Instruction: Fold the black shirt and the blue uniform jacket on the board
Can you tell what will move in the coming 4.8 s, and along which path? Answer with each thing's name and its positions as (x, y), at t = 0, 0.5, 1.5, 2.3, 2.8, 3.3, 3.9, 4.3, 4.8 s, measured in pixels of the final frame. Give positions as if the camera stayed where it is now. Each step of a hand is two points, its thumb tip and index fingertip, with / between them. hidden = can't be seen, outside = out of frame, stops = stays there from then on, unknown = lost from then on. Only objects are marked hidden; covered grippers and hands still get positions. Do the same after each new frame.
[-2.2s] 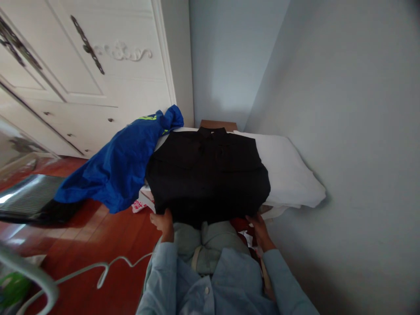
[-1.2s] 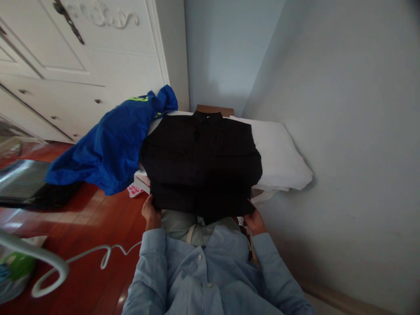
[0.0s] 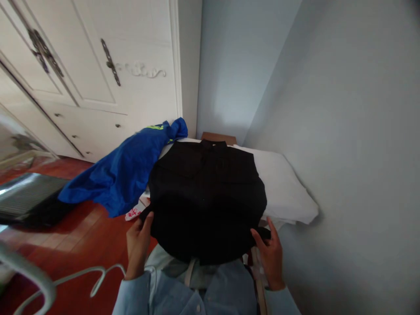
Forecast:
black shirt: (207, 199) (210, 196) (216, 173) (211, 161) (210, 158) (209, 164) (208, 167) (209, 173) (209, 173)
left hand: (154, 214)/(153, 219) (131, 181)/(133, 172) unknown
right hand: (254, 229)/(261, 216) (294, 205)/(282, 193) (249, 146)/(249, 146) (258, 175)/(260, 173) (263, 179)/(264, 175) (264, 186)/(263, 181) (242, 164)/(241, 159) (232, 162)/(230, 159) (234, 161)/(230, 161)

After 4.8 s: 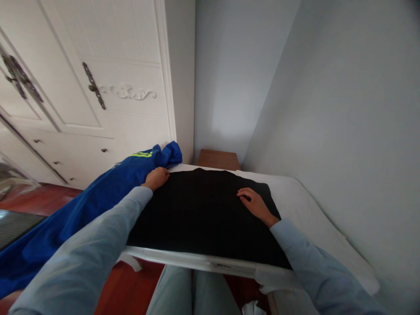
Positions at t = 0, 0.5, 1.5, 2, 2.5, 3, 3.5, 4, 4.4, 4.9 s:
left hand: (168, 175)/(168, 177) (169, 176)/(169, 178) (177, 173)/(177, 169) (182, 181)/(180, 174) (203, 190)/(199, 177) (209, 205)/(205, 189) stops
right hand: (241, 197)/(237, 197) (241, 197)/(237, 197) (241, 197)/(237, 197) (246, 193)/(242, 190) (245, 195)/(242, 191) (210, 178)/(210, 169) (208, 179)/(211, 173) (208, 179)/(211, 173) (208, 179)/(211, 173) (210, 202)/(208, 189)

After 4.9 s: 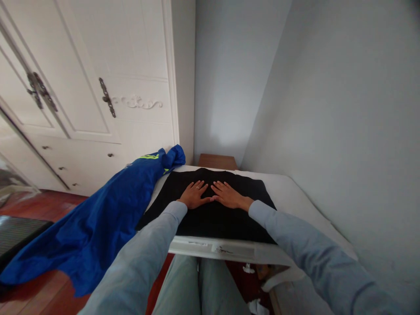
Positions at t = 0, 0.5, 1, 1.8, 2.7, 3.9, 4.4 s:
black shirt: (210, 207) (210, 207) (210, 207) (210, 207) (216, 205) (216, 205) (230, 204)
right hand: (212, 196)/(210, 186) (250, 193)/(251, 184) (226, 253)/(216, 227) (258, 280)/(244, 263) (228, 238)/(227, 236) (254, 181)/(254, 183) (263, 169)/(259, 168)

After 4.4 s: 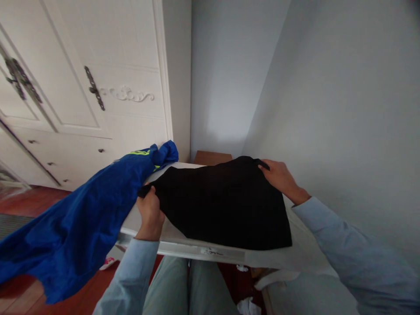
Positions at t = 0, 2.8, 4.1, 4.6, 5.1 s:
black shirt: (222, 203) (296, 230) (294, 240) (287, 241) (285, 220)
left hand: (156, 187)/(151, 183) (240, 167)/(235, 164) (298, 295)/(293, 295) (279, 298)/(275, 304) (257, 213)/(255, 216)
right hand: (258, 167)/(253, 166) (377, 280)/(358, 276) (347, 287)/(335, 276) (350, 304)/(351, 300) (330, 289)/(307, 268)

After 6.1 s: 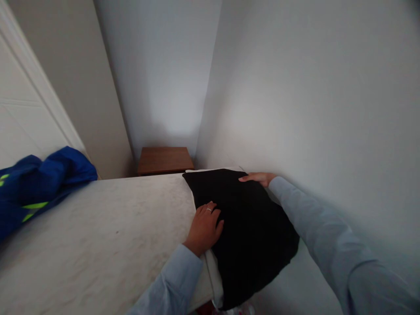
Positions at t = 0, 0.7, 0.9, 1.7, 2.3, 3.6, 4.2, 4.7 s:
left hand: (220, 221)/(220, 213) (216, 211)/(210, 202) (213, 213)/(210, 202) (218, 211)/(208, 197) (211, 214)/(211, 203) (221, 215)/(213, 201) stops
right hand: (239, 182)/(238, 184) (244, 175)/(242, 178) (241, 167)/(240, 171) (208, 172)/(206, 164) (227, 167)/(228, 164) (224, 172)/(225, 167) (241, 174)/(243, 168) (243, 187)/(244, 180)

